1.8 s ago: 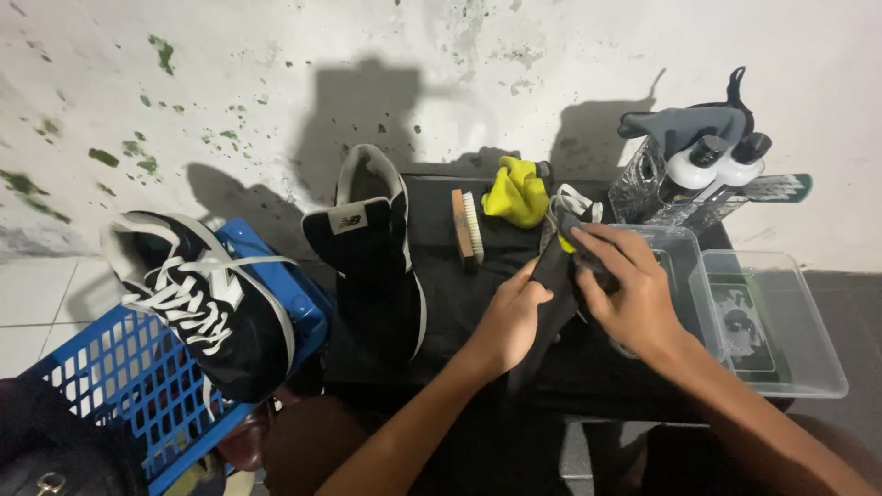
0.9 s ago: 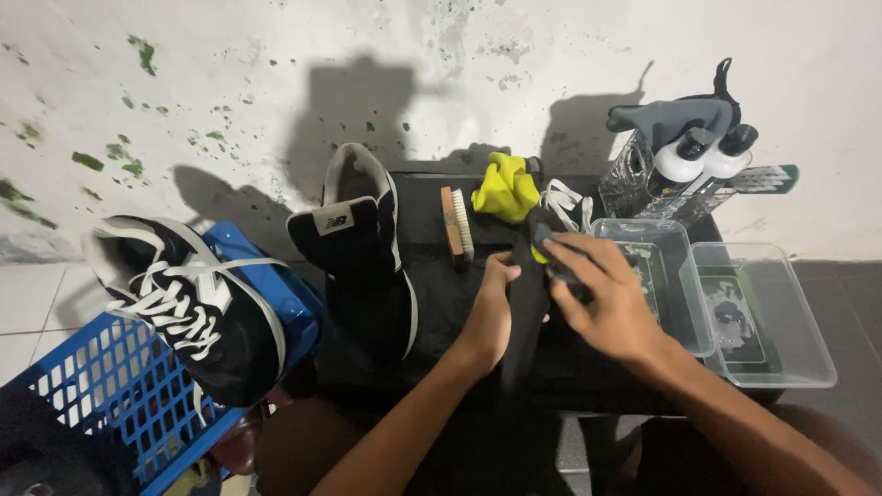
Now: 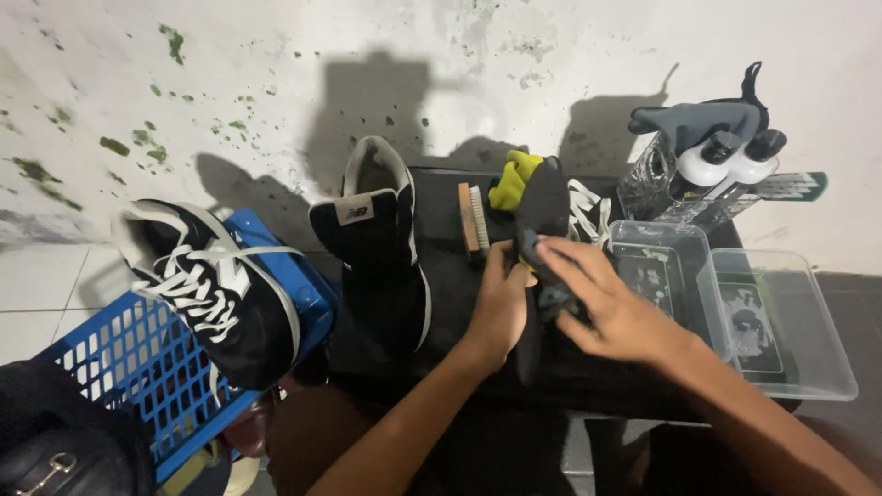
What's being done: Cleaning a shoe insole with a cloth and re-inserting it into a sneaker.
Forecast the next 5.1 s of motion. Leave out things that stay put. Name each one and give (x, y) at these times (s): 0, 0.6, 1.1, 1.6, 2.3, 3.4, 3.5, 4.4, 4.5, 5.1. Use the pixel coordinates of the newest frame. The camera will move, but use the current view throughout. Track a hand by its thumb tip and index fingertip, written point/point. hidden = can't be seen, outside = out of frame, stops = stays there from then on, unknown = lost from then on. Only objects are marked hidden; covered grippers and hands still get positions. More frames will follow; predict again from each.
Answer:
black shoe insole: (537, 269) (544, 272) (553, 285) (552, 291) (546, 291) (543, 293) (540, 296) (540, 275) (540, 276) (537, 285)
grey and yellow cleaning cloth: (547, 280) (573, 235) (585, 232) (572, 254) (557, 260) (556, 270) (543, 287) (538, 296) (544, 287) (554, 279)
left hand: (531, 276)/(530, 247) (537, 269)/(542, 244) (548, 281)/(554, 251) (544, 282)/(553, 257) (538, 278)/(543, 253) (534, 283)/(539, 256) (534, 279)/(543, 260) (497, 248)/(514, 252) (498, 242)/(534, 254) (497, 237)/(530, 249)
right hand: (558, 309)/(542, 250) (581, 256)/(575, 211) (594, 253)/(584, 211) (580, 271)/(574, 230) (566, 272)/(556, 236) (560, 281)/(553, 243) (546, 301)/(534, 265) (539, 319)/(528, 275) (552, 306)/(538, 262) (557, 291)/(544, 256)

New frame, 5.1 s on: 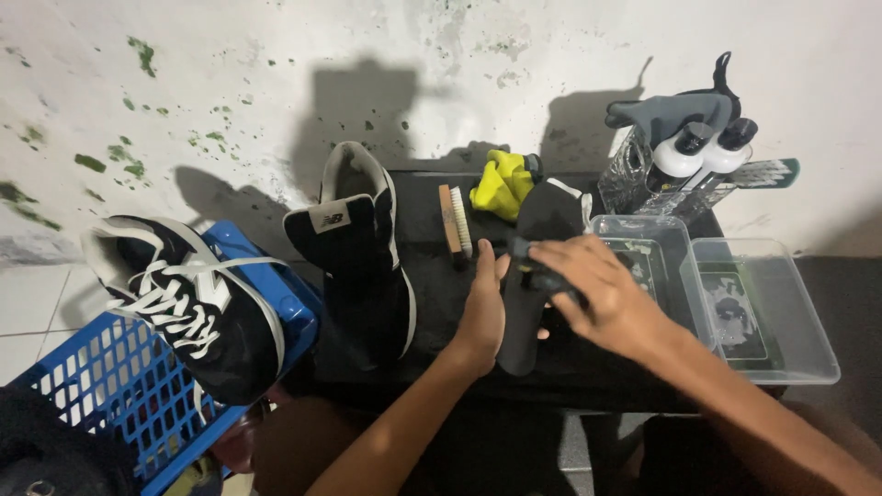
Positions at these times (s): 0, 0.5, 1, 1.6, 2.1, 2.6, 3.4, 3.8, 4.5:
black shoe insole: (528, 282) (534, 269) (532, 275) (534, 274) (537, 274) (536, 275) (536, 275) (536, 276) (536, 261)
grey and yellow cleaning cloth: (543, 276) (532, 292) (534, 294) (543, 288) (538, 293) (538, 295) (539, 291) (542, 293) (534, 299)
left hand: (486, 235)/(520, 247) (489, 238)/(538, 266) (489, 240)/(539, 271) (493, 238)/(544, 260) (498, 242)/(542, 268) (495, 249)/(528, 258) (494, 244)/(539, 265) (491, 247)/(530, 260) (464, 253)/(507, 258)
right hand: (545, 287)/(533, 253) (537, 306)/(521, 273) (543, 304)/(524, 274) (546, 297)/(533, 266) (540, 300)/(526, 269) (540, 301)/(526, 271) (542, 297)/(527, 267) (543, 303)/(530, 268) (533, 315)/(520, 281)

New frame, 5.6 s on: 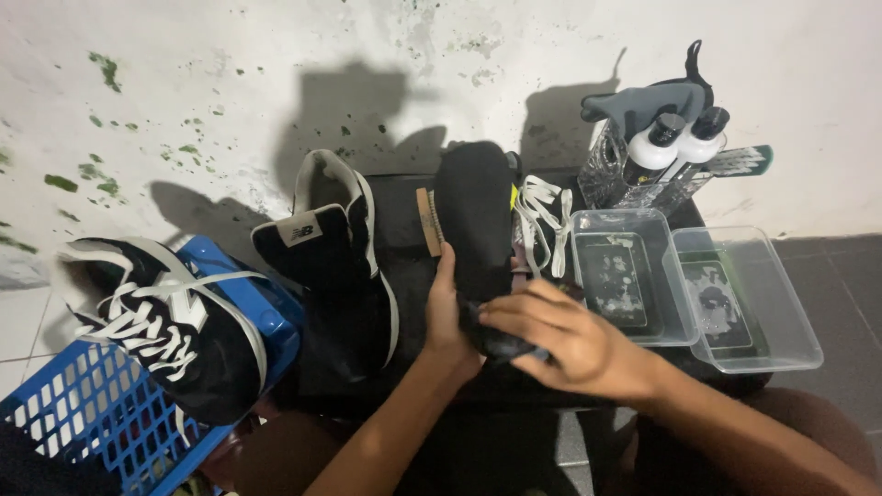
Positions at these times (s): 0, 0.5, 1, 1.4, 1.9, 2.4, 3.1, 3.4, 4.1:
black shoe insole: (481, 245) (503, 231) (508, 240) (507, 237) (508, 234) (520, 244) (525, 254) (527, 250) (517, 193)
grey and yellow cleaning cloth: (496, 335) (535, 278) (547, 267) (535, 283) (534, 292) (559, 247) (569, 236) (551, 270) (599, 228)
left hand: (440, 235)/(510, 249) (474, 236)/(481, 230) (484, 248)/(483, 235) (484, 248)/(481, 234) (482, 245)/(479, 231) (508, 250)/(512, 230) (522, 261)/(526, 247) (510, 263)/(517, 251) (514, 266)/(479, 204)
right hand: (505, 358)/(482, 317) (528, 303)/(519, 255) (543, 284)/(536, 243) (524, 294)/(518, 261) (521, 307)/(515, 273) (548, 264)/(546, 224) (557, 251)/(561, 213) (538, 286)/(533, 247) (613, 210)/(604, 211)

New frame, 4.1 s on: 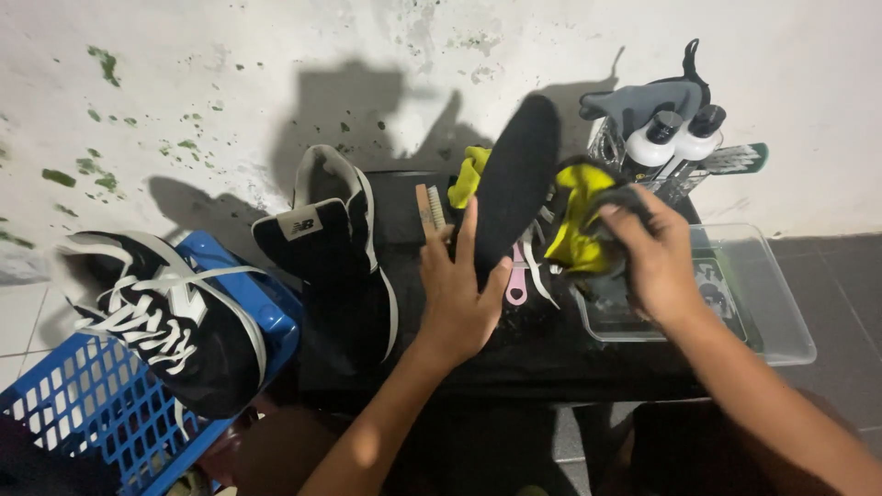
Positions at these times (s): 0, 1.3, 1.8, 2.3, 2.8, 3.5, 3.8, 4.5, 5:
black shoe insole: (511, 190) (540, 261) (536, 284) (540, 275) (529, 278) (521, 250) (513, 225) (474, 228) (537, 284)
grey and yellow cleaning cloth: (593, 225) (631, 204) (564, 230) (569, 221) (552, 240) (529, 276) (513, 296) (494, 320) (567, 223)
left hand: (508, 264)/(473, 202) (515, 262)/(536, 227) (520, 265)/(540, 228) (508, 262)/(536, 232) (499, 258)/(526, 229) (497, 251)/(524, 221) (472, 256)/(479, 209) (435, 223)/(505, 246) (520, 247)/(523, 232)
right hand: (606, 207)/(597, 208) (670, 205)/(668, 159) (550, 253)/(554, 195) (571, 239)/(572, 182) (557, 280)/(546, 208) (529, 318)/(519, 238) (515, 322)/(498, 268) (498, 351)/(481, 295) (559, 239)/(559, 200)

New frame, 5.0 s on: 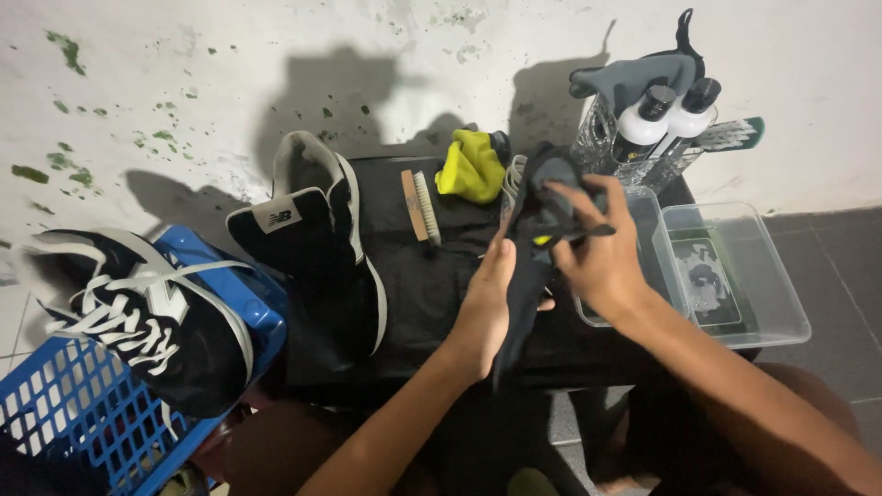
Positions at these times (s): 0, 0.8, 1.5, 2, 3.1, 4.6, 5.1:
black shoe insole: (528, 273) (515, 243) (502, 222) (496, 221) (526, 228) (515, 236) (511, 243)
grey and yellow cleaning cloth: (558, 209) (586, 214) (565, 246) (570, 245) (576, 243) (561, 229) (553, 226)
left hand: (510, 236)/(513, 220) (495, 241)/(503, 218) (480, 224)/(474, 209) (481, 224)/(492, 225) (494, 234)/(500, 225) (487, 236)/(501, 263) (488, 240)/(499, 272)
right hand: (550, 226)/(549, 186) (536, 204)/(542, 214) (518, 252)/(523, 238) (543, 261)/(547, 244) (582, 210)/(552, 204) (559, 231)/(540, 236) (544, 231)/(528, 231)

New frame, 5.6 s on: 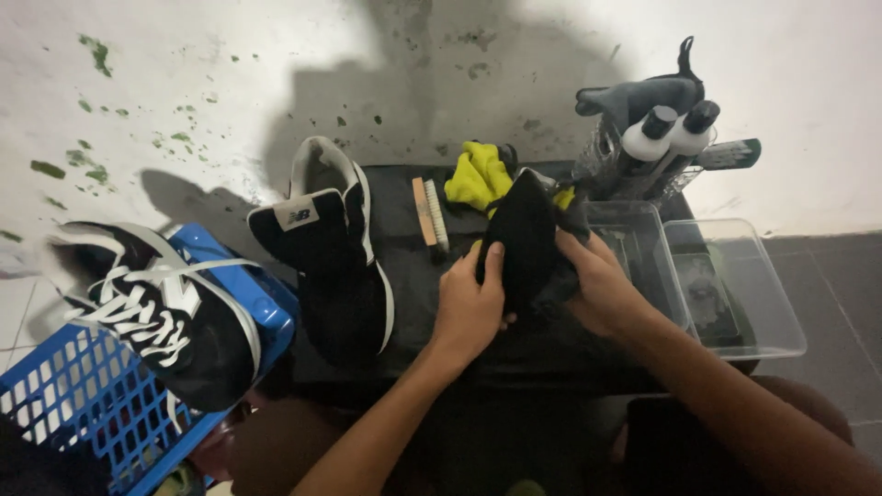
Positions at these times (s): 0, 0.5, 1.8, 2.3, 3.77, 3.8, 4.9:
black shoe insole: (524, 241) (534, 239) (546, 250) (549, 260) stops
grey and yellow cleaning cloth: (565, 241) (560, 292) (565, 300) (559, 318) (580, 308) (582, 306) (587, 297)
left hand: (496, 247)/(508, 276) (497, 247)/(508, 278) (523, 250)/(487, 234) (535, 256)/(491, 241) (537, 256)/(501, 230) stops
right hand: (559, 234)/(541, 237) (563, 244)/(558, 213) (542, 252)/(529, 268) (547, 246)/(529, 258) (573, 234)/(555, 233) (576, 233)/(557, 233) (585, 224)/(566, 247)

